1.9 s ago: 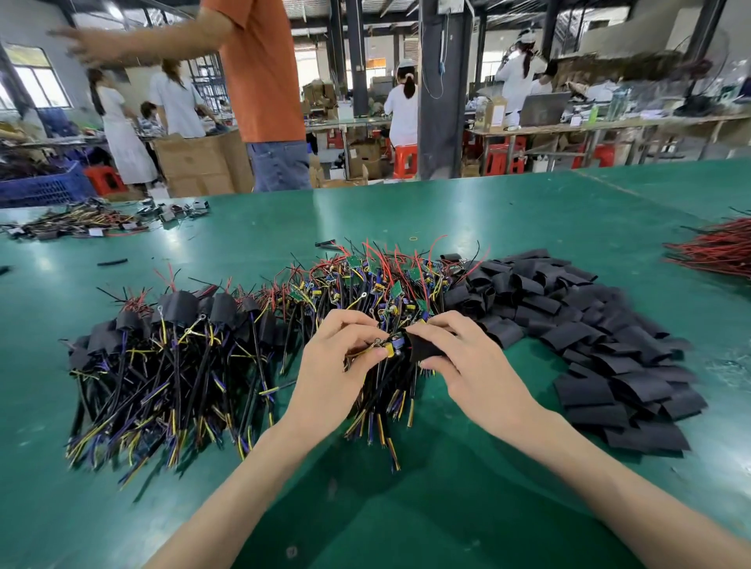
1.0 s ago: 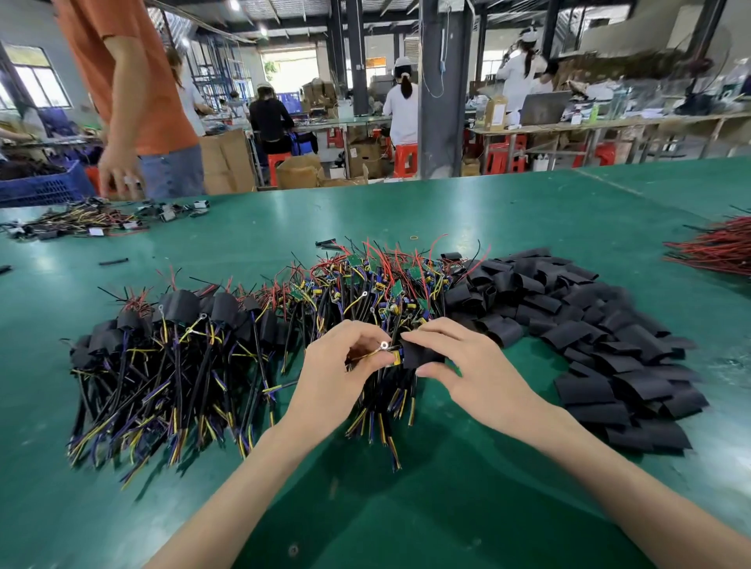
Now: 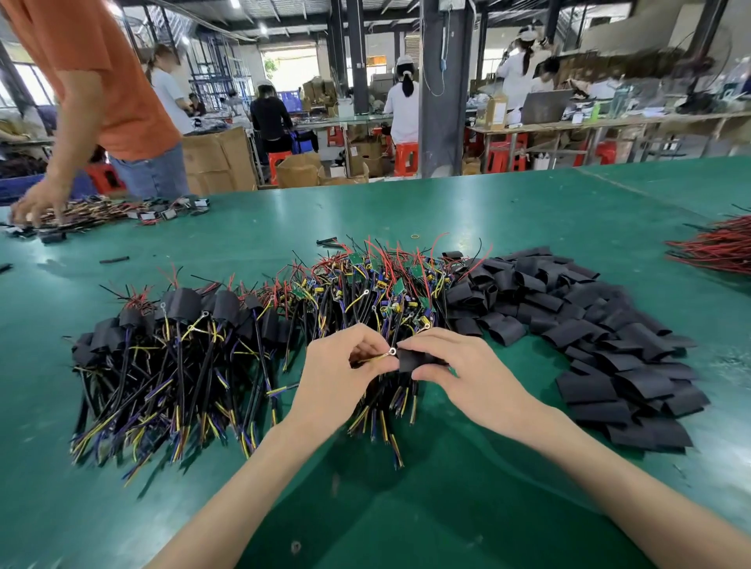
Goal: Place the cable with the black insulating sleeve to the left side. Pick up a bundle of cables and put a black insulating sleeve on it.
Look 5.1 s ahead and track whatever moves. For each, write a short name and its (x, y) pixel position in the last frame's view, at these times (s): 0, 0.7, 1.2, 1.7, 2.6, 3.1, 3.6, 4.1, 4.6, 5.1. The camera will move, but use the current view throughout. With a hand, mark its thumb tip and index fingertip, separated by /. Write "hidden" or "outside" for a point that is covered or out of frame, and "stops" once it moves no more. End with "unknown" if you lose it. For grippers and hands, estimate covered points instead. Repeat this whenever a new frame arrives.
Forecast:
black cable with circuit board and red lead: (373, 358) (238, 284) (233, 314) (229, 338) stops
black insulating sleeve: (417, 359) (252, 245) (249, 278) (247, 311) stops
black cable with circuit board and red lead: hidden hidden hidden (382, 303) (325, 305) (332, 316) (341, 325) (374, 337) (382, 342) (382, 346)
black insulating sleeve: hidden hidden hidden (493, 324) (470, 323) (465, 323) (458, 324) (429, 336) (431, 340) (427, 343)
left hand: (395, 363)/(390, 356) (235, 266)/(234, 240) (280, 277)/(255, 266) (400, 285)/(391, 280) (358, 300)/(355, 300) (363, 310)/(360, 313) (366, 325)/(366, 324) (394, 344)/(395, 320) (397, 347)/(402, 328) (397, 351)/(403, 323)
right hand: (411, 368)/(397, 344) (459, 322)/(461, 289) (492, 347)/(495, 325) (478, 346)/(486, 337) (462, 334)/(469, 309) (467, 344)/(468, 321) (462, 342)/(453, 313) (428, 355)/(422, 323) (429, 351)/(417, 322) (422, 352)/(409, 325)

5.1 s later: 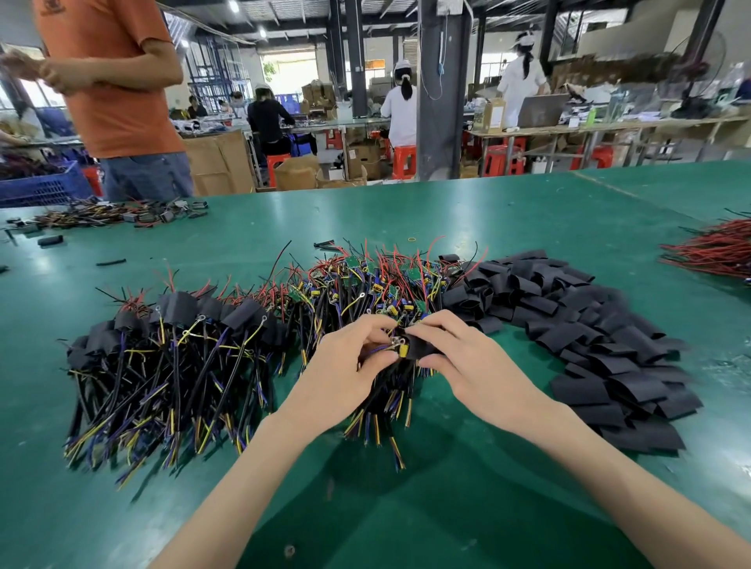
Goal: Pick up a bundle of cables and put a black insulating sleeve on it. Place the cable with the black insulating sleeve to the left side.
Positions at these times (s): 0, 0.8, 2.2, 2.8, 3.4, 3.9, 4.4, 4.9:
black cable with circuit board and red lead: (378, 350) (372, 364) hidden hidden hidden hidden hidden hidden
black insulating sleeve: (422, 346) (406, 361) hidden hidden hidden hidden hidden hidden
black cable with circuit board and red lead: hidden hidden (348, 289) (351, 187) (301, 318) (304, 324) (305, 325) (315, 329)
black insulating sleeve: hidden hidden hidden (504, 326) (467, 332) (452, 341) (447, 340) (456, 322)
left hand: (393, 354)/(398, 326) (393, 375)/(383, 362) (374, 265)/(358, 267) (345, 165)/(347, 140) (339, 315)/(337, 315) (337, 318)/(340, 314) (336, 320)/(338, 316) (346, 325)/(350, 323)
right hand: (417, 355)/(405, 328) (418, 375)/(397, 349) (490, 352)/(486, 314) (505, 358)/(508, 330) (465, 342)/(468, 317) (442, 355)/(437, 330) (436, 355)/(431, 332) (448, 335)/(443, 322)

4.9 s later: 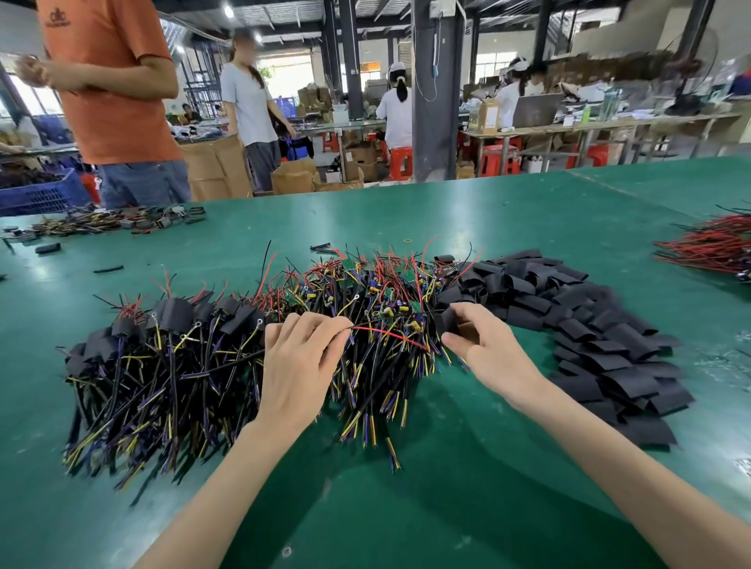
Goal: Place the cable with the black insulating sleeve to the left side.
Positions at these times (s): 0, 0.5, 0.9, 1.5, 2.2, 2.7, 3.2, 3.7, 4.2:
black cable with circuit board and red lead: (310, 332) (298, 328) (309, 343) (343, 376) (337, 377) (353, 387) (357, 352) (354, 356) (364, 354)
black insulating sleeve: (449, 323) (453, 324) (448, 313) (444, 313) (429, 335) (430, 366) (456, 335) (447, 340) (420, 347)
left hand: (341, 327)/(345, 325) (327, 320)/(330, 318) (346, 331)/(345, 329) (378, 349)/(392, 345) (374, 346)/(381, 337) (402, 383)/(405, 336) (359, 354)/(365, 351) (365, 359)/(362, 354) (376, 352)/(378, 356)
right hand: (442, 335)/(437, 323) (450, 340)/(444, 314) (448, 312)/(424, 319) (446, 309)/(422, 311) (425, 350)/(417, 325) (414, 361)/(419, 370) (441, 328)/(441, 337) (433, 354)/(431, 322) (412, 369)/(410, 335)

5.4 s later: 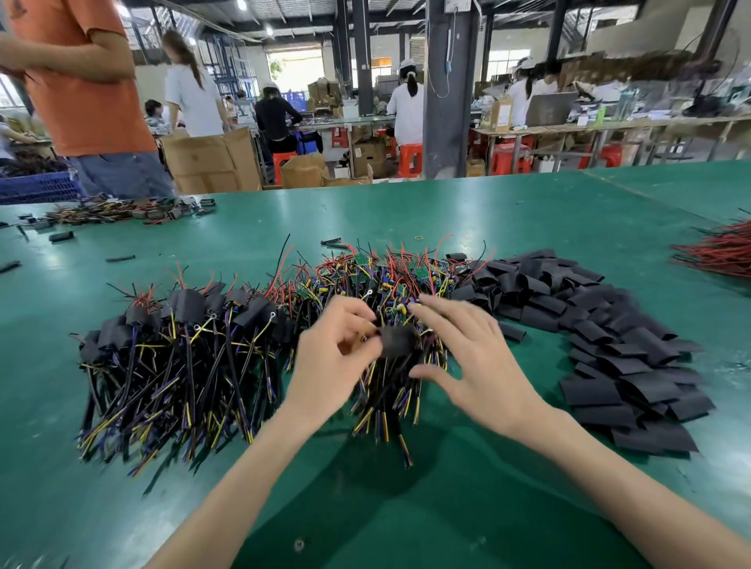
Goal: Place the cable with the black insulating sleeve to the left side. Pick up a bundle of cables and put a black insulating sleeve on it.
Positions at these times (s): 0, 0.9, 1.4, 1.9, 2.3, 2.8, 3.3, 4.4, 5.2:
black cable with circuit board and red lead: hidden (296, 299) (300, 287) (322, 250) (354, 226) (352, 290) (318, 307) (340, 331) (378, 348)
black insulating sleeve: hidden hidden hidden hidden (494, 325) (475, 318) (466, 306) (452, 336) (431, 351)
left hand: (377, 343)/(372, 320) (300, 298)/(292, 288) (312, 279)/(298, 257) (337, 232)/(334, 238) (380, 210)/(374, 218) (376, 269)/(386, 271) (363, 304)/(361, 303) (375, 338)/(382, 328) (393, 342)/(401, 345)
right hand: (410, 367)/(412, 310) (493, 344)/(490, 321) (498, 345)/(498, 330) (508, 333)/(503, 328) (498, 345)/(485, 309) (469, 323)/(467, 303) (452, 338)/(453, 292) (440, 352)/(435, 313) (422, 365)/(418, 340)

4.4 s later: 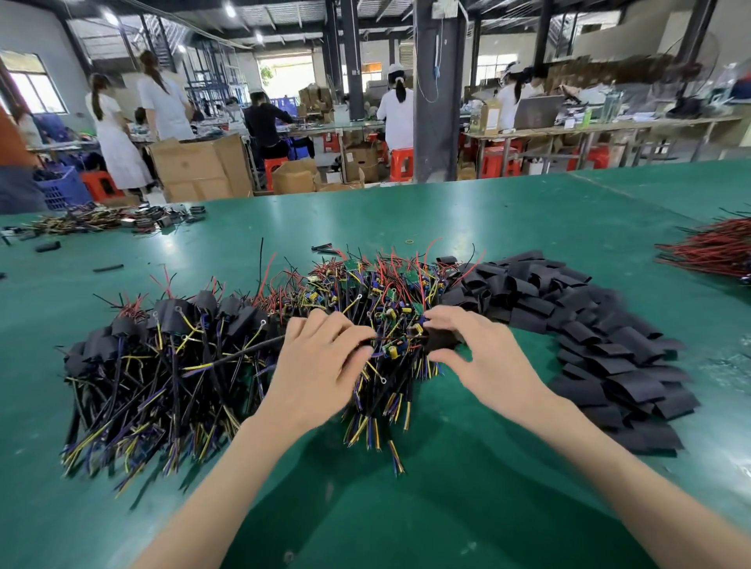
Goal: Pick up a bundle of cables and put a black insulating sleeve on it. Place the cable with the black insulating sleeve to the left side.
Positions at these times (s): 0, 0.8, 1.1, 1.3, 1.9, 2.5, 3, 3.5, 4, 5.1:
black cable with circuit board and red lead: (329, 338) (367, 354) (366, 354) (365, 352) (364, 353) (368, 355) (365, 358) (229, 287) hidden hidden
black insulating sleeve: (440, 340) (419, 356) (419, 357) (418, 357) (413, 359) (405, 358) (401, 360) (254, 261) hidden hidden
black cable with circuit board and red lead: (368, 354) (368, 354) (368, 354) (368, 354) (368, 354) (368, 354) (368, 354) (368, 354) (368, 354) (312, 326)
black insulating sleeve: hidden hidden hidden hidden hidden hidden hidden hidden (483, 331) (472, 350)
left hand: (363, 343)/(370, 334) (382, 348)/(390, 351) (379, 345)/(386, 346) (376, 340)/(382, 343) (376, 338)/(381, 339) (384, 348)/(385, 345) (391, 354)/(387, 350) (240, 272)/(236, 262) (245, 302)/(230, 277) (346, 322)/(339, 312)
right hand: (429, 357)/(423, 318) (411, 369)/(407, 345) (409, 371)/(403, 344) (408, 371)/(406, 350) (402, 375)/(408, 361) (401, 375)/(416, 371) (399, 376)/(416, 373) (438, 327)/(443, 308) (491, 346)/(490, 314) (466, 353)/(461, 344)

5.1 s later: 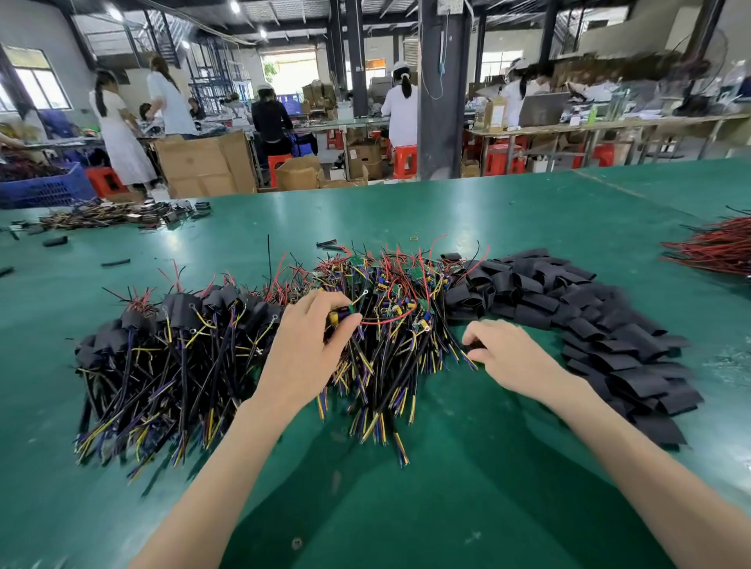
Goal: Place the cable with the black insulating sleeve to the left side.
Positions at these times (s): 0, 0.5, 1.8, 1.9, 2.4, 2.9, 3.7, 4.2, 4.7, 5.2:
black cable with circuit board and red lead: (319, 320) (318, 322) (345, 330) (345, 331) (374, 348) (375, 356) stops
black insulating sleeve: (476, 346) (487, 355) (451, 320) (446, 322) (422, 344) (419, 359) (421, 356) (418, 355) (414, 360) (410, 359)
left hand: (352, 317)/(345, 306) (346, 317)/(349, 308) (364, 332)/(377, 312) (368, 334)/(377, 313) (393, 355)/(397, 341) (395, 365)/(397, 341) (389, 364)/(397, 350) (391, 362)/(388, 352) (393, 366)/(392, 358) (398, 365)/(386, 349)
right hand: (470, 348)/(466, 340) (483, 366)/(478, 345) (446, 340)/(444, 306) (443, 342)/(439, 307) (411, 365)/(407, 331) (412, 377)/(403, 347) (413, 373)/(405, 341) (414, 373)/(405, 338) (408, 375)/(399, 341) (407, 377)/(397, 344)

